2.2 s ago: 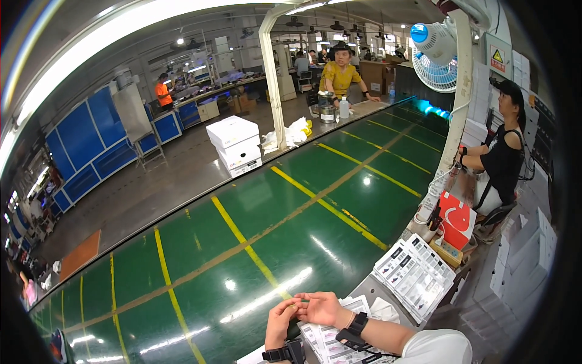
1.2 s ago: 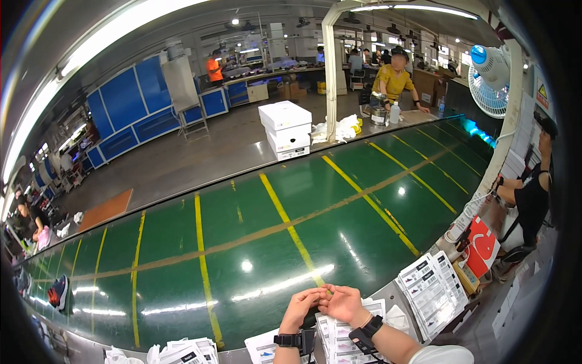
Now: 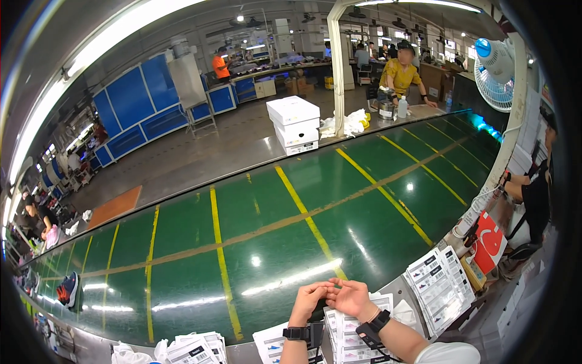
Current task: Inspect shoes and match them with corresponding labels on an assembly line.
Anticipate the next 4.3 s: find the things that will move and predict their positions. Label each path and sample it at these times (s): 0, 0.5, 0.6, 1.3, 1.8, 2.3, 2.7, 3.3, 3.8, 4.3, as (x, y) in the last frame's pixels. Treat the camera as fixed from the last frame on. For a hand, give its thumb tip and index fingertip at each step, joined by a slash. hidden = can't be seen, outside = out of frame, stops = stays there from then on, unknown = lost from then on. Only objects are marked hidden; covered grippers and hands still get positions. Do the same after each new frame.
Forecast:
left hand: (324, 287)/(331, 284) (319, 284)/(326, 284) (320, 284)/(327, 284) (329, 289)/(334, 284) (327, 291)/(332, 288) (327, 291)/(332, 289) (326, 291)/(331, 289) (325, 293)/(330, 290) (326, 290)/(331, 287) (315, 281)/(320, 278)

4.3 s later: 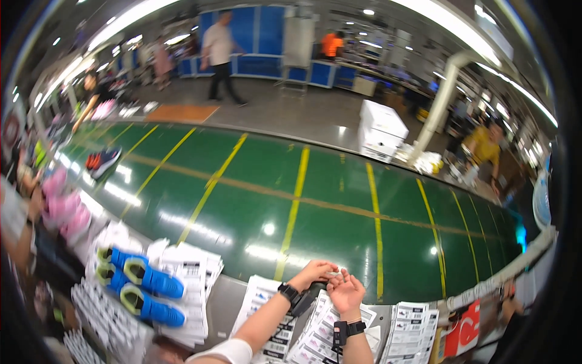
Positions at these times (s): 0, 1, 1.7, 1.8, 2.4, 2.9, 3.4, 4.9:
blue sneaker (left foot): (155, 280) (162, 284) (320, 333) (323, 338) (329, 336) (343, 336) (332, 341) (301, 321)
blue sneaker (right foot): (153, 308) (168, 309) (335, 333) (336, 346) (340, 344) (347, 354) (343, 354) (355, 337)
left hand: (331, 268)/(336, 268) (160, 270)/(137, 271) (289, 351)/(297, 355) (290, 361)/outside (308, 362)/(317, 348) (334, 328)/(329, 326) (327, 336)/(319, 336) (279, 335)/(280, 316)
right hand: (350, 277)/(342, 272) (341, 279)/(332, 275) (341, 354)/(362, 321) (322, 362)/(343, 335) (332, 363)/(340, 353) (350, 326)/(348, 326) (343, 339)/(342, 337) (355, 356)/(365, 335)

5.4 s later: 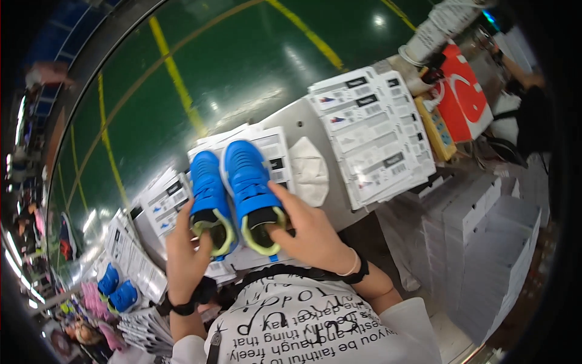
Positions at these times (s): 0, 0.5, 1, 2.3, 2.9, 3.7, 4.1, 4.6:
blue sneaker (left foot): (210, 202) (237, 198) (237, 198) (237, 198) (237, 198) (237, 198) (235, 195) (282, 221)
blue sneaker (right foot): (254, 193) (279, 187) (279, 183) (279, 183) (279, 183) (279, 183) (273, 168) (327, 184)
stack of blue-shoe label sheets: (168, 207) (168, 207) (168, 207) (140, 251) (170, 235) (161, 239) stops
Respira shoe label sticker: hidden hidden (209, 269) (192, 282) (352, 227) (324, 190) (308, 179) (376, 216)
left hand: (209, 234)/(196, 203) (215, 245)/(208, 223) (186, 258)/(171, 247) (147, 282)/(146, 269) (160, 256)/(163, 251) (191, 245)/(180, 230) (213, 252)/(213, 231) (234, 297)/(250, 211)
right hand: (275, 231)/(275, 185) (308, 207)/(310, 169) (258, 281)/(249, 264) (208, 254)/(191, 245) (348, 210)/(356, 165) (280, 260)/(277, 234) (270, 250)/(267, 227) (324, 275)/(323, 257)

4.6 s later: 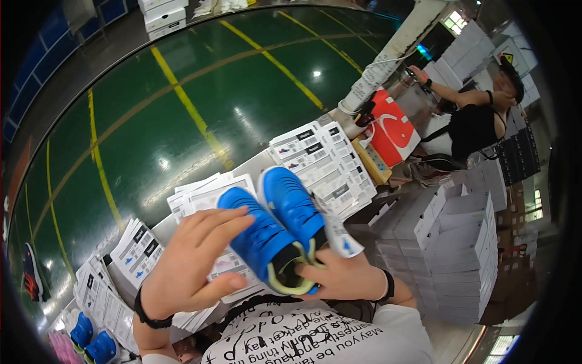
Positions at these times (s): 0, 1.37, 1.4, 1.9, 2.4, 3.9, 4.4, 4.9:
blue sneaker (left foot): (264, 241) (395, 116) stops
blue sneaker (right foot): (294, 209) (412, 137) stops
blue sneaker (left foot): (80, 329) (80, 329) (80, 329) (80, 329) (80, 329) (42, 275) (144, 205) (215, 255)
blue sneaker (right foot): (100, 349) (100, 349) (100, 349) (100, 349) (100, 349) (60, 323) (220, 248) (254, 210)
right hand: (305, 287)/(302, 268) (389, 140)/(395, 141) (385, 140)/(392, 141) (291, 170)/(294, 154) (227, 258)/(221, 239) (248, 237)/(245, 230) (280, 234)/(271, 209) (272, 236)/(275, 208)

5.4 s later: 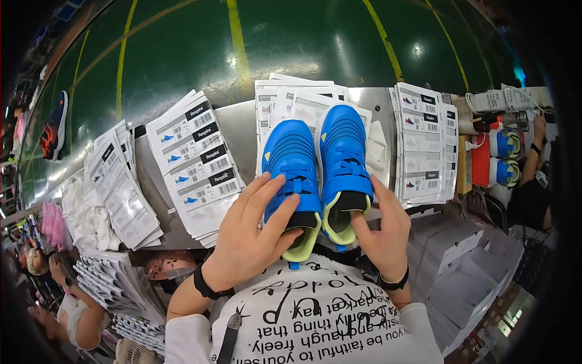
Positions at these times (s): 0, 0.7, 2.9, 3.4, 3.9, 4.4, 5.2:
blue sneaker (left foot): (293, 182) (295, 185) (261, 147) (261, 168) (280, 135) (299, 152) (299, 152)
blue sneaker (right foot): (345, 171) (354, 188) (385, 153) (361, 172) (386, 144) (351, 140) (351, 140)
stack of blue-shoe label sheets: (195, 164) (195, 164) (195, 164) (195, 164) (195, 164) (204, 169) (208, 172)
left hand: (288, 227)/(291, 194) (308, 143)/(300, 136) (302, 148)/(272, 99) (301, 174)/(282, 138) (270, 171)/(259, 129) (180, 148)/(171, 119) (211, 232)/(212, 225)
right hand: (358, 209)/(375, 174) (343, 126)/(343, 129) (409, 155)/(422, 119) (415, 189)/(423, 150) (401, 179)/(402, 139) (387, 151)/(382, 103) (223, 126)/(221, 118)

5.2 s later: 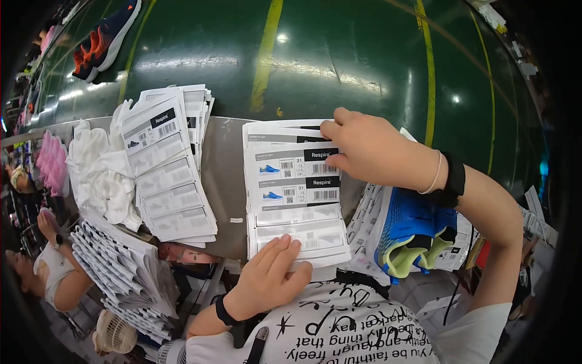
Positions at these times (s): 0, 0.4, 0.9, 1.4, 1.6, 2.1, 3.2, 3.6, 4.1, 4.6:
stack of blue-shoe label sheets: (296, 193) (292, 182) (295, 199) (296, 196) (296, 194) (290, 199) (316, 203) (292, 194) (332, 205) (332, 205)
Respira shoe label sticker: hidden (289, 112) (313, 105) (305, 108) (302, 103) (306, 106) (431, 248) (501, 263) (450, 225) (448, 224)
left hand: (290, 262)/(296, 259) (294, 262)/(304, 254) (310, 103)/(312, 88) (321, 89)/(303, 97) (318, 86)/(304, 95) (309, 90)/(298, 85) (322, 128)/(310, 95) (304, 122)/(295, 96) (320, 183)/(326, 141) (376, 284)/(415, 255)
right hand: (338, 157)/(337, 145) (326, 106)/(332, 102) (323, 117)/(334, 120) (341, 123)/(338, 101) (339, 133)/(334, 93) (307, 189)/(290, 148) (458, 252)/(458, 228) (515, 249)/(509, 226) (449, 232)/(454, 203) (444, 231)/(455, 190)

